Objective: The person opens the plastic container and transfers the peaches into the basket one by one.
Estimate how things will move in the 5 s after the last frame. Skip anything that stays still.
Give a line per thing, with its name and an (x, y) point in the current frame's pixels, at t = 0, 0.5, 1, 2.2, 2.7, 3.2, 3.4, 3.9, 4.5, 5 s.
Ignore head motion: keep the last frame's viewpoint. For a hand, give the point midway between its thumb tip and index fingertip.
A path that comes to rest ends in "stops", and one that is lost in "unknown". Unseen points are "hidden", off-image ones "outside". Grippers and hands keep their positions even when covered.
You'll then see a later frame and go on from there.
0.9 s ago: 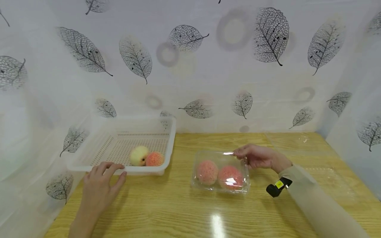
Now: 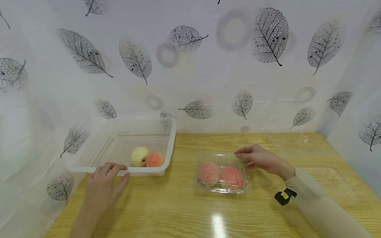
clear plastic clamshell container: (221, 174) (221, 174) (221, 174) (220, 173) (220, 173) (221, 173) (220, 173) (220, 172) (218, 170) (216, 168)
red and yellow peach: (231, 178) (231, 178) (231, 178) (231, 178) (231, 178) (231, 178) (227, 176) (226, 175) (225, 173) (225, 172)
left hand: (128, 173) (166, 186) (193, 194) (207, 193) (215, 192) (223, 191) (225, 192) (230, 191) (229, 189) (227, 187)
right hand: (236, 155) (232, 165) (225, 180) (227, 182) (227, 182) (233, 184) (236, 186) (232, 184) (234, 184) (238, 183)

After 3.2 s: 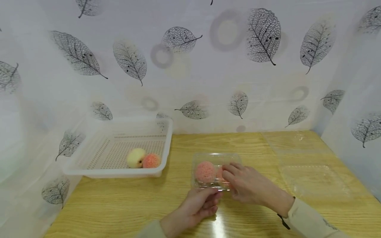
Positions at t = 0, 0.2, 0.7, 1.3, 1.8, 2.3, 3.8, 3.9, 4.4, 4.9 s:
clear plastic clamshell container: (217, 173) (216, 172) (216, 172) (214, 170) (212, 168) (212, 168) (212, 166) stops
left hand: (219, 191) (222, 191) (226, 190) (225, 188) (223, 186) (225, 185) (231, 184) stops

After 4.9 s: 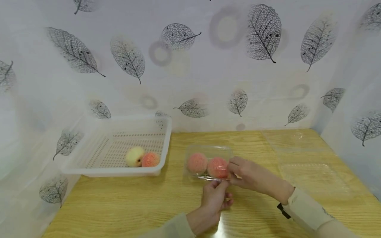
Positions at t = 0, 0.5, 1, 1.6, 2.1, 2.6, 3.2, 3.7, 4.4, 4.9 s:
left hand: (230, 182) (216, 180) (215, 179) (206, 177) (187, 172) (188, 167) (188, 166) (189, 166) (188, 171) (190, 178)
right hand: (230, 178) (233, 175) (232, 173) (224, 166) (228, 167) (227, 167) (226, 168) (225, 169) (229, 170) (235, 177)

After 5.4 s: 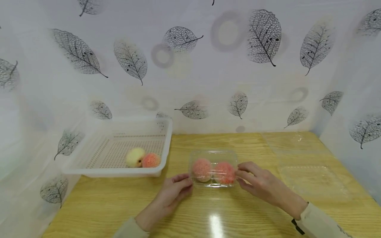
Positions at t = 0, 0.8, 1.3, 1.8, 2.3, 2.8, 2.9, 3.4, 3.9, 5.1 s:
clear plastic clamshell container: (214, 169) (214, 172) (214, 170) (215, 166) (215, 162) stops
right hand: (236, 178) (238, 164) (240, 155) (239, 142) (236, 139) (234, 144) stops

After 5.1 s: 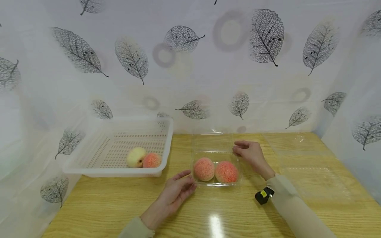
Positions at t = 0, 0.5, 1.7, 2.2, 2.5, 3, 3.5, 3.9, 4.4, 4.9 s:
left hand: (191, 175) (192, 175) (192, 181) (179, 194) (168, 203) (134, 178) (129, 173) stops
right hand: (234, 145) (235, 146) (237, 147) (231, 154) (224, 171) (224, 173) (224, 172) (225, 172) (223, 171) (221, 171)

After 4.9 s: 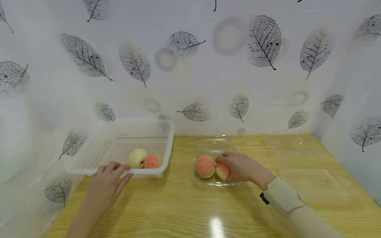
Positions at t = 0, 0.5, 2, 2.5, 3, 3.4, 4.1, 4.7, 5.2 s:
red and yellow peach: (224, 170) (225, 169) (227, 157) (226, 155) (221, 153) (216, 150) (212, 148) (207, 146) (201, 144)
right hand: (221, 172) (220, 171) (225, 159) (223, 156) (219, 154) (214, 151) (208, 149) (204, 147) (198, 146)

